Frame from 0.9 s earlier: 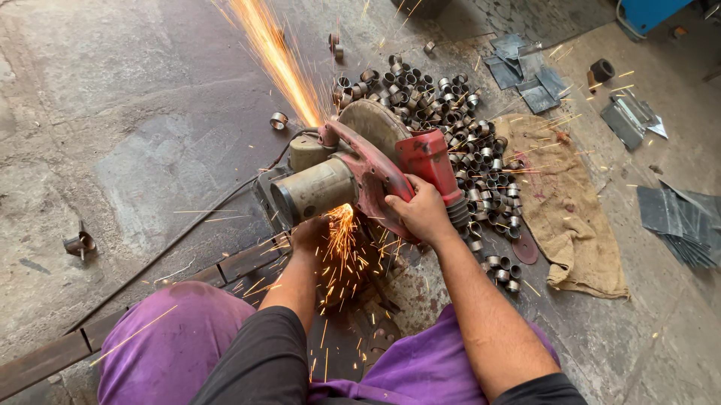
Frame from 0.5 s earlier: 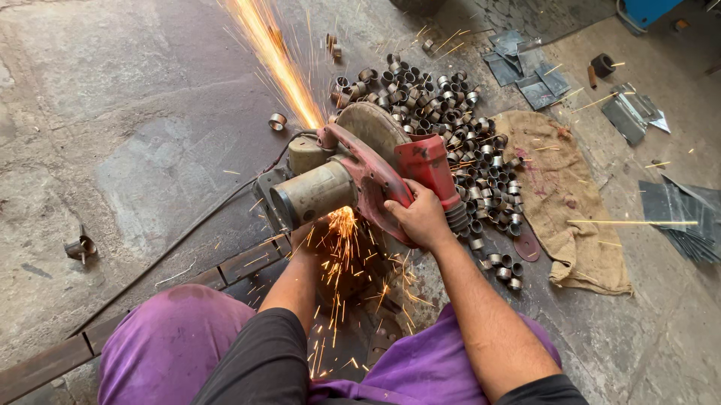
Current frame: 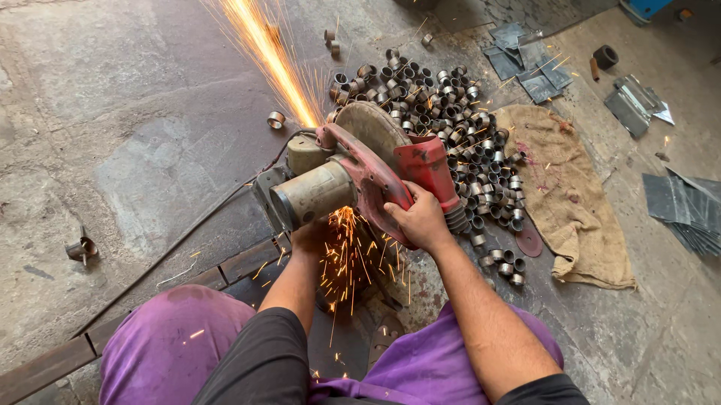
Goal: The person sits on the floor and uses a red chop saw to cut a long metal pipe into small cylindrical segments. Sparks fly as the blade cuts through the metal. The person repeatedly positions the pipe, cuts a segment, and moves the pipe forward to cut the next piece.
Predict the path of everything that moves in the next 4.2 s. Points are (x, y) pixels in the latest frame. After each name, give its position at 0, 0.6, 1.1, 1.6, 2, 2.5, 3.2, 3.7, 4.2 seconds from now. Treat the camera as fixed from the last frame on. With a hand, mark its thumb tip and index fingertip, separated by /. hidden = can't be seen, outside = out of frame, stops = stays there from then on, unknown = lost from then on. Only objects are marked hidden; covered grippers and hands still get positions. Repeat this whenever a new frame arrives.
red chop saw: (363, 177) (363, 178) (365, 177) (365, 157) (362, 127) (359, 119) (355, 110) stops
red-handled pliers: hidden hidden hidden (336, 221) (345, 225) (349, 210) (377, 230) (374, 230) (326, 255)
left hand: (337, 238)/(335, 225) (336, 226)/(333, 220) (337, 221)/(330, 216) (339, 221)/(324, 217) (339, 226)/(341, 219) (338, 211)/(328, 210) (366, 235)/(360, 219) (358, 236)/(356, 235) (325, 261)/(312, 251)
right hand: (386, 205)/(392, 187) (387, 206)/(393, 187) (388, 213)/(394, 194) (381, 173)/(390, 155) (373, 121)/(381, 106) (366, 105)/(376, 91) (358, 87)/(372, 71) stops

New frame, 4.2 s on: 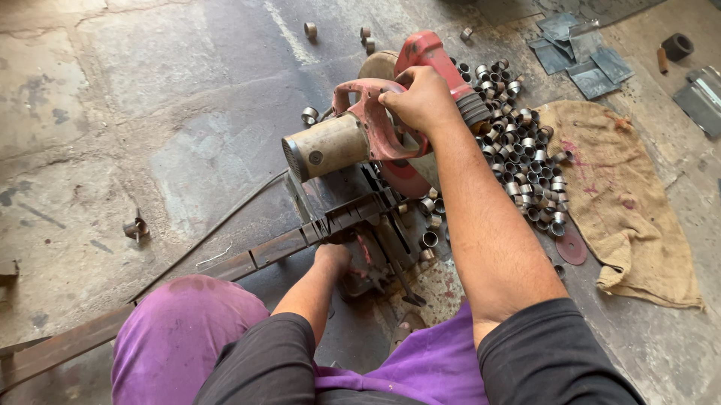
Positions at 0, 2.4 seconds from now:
red chop saw: (381, 124) (376, 109)
left hand: (357, 275)/(345, 265) outside

